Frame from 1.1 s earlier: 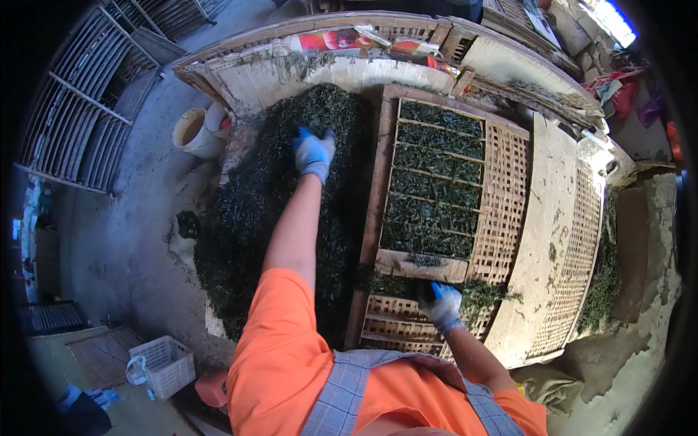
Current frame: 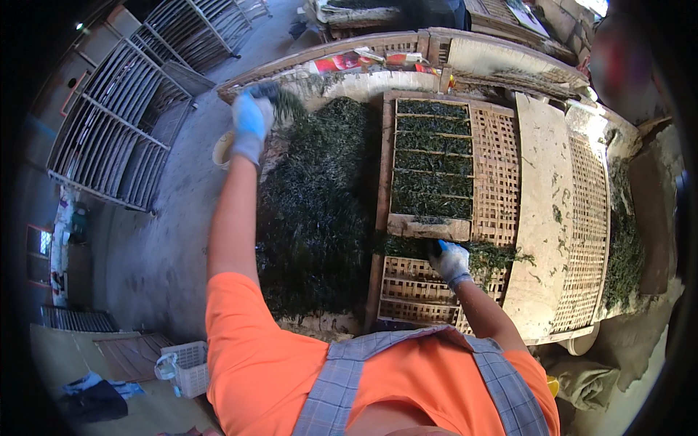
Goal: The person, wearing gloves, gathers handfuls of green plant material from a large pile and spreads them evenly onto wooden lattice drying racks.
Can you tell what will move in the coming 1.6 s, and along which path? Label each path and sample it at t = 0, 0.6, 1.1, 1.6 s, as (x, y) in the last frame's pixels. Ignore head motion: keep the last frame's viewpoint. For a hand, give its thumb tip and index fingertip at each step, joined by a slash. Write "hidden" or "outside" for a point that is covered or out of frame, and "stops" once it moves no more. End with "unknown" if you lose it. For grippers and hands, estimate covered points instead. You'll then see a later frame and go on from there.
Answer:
handful of green plant material: (277, 102) (232, 30) (247, 67) (436, 248)
left hand: (261, 92)/(272, 87) (187, 52)/(196, 27) (230, 94)/(232, 67) (393, 249)/(410, 242)
right hand: (431, 253)/(439, 250) (278, 82)/(283, 61) (348, 209)/(345, 200) (466, 246)/(461, 230)

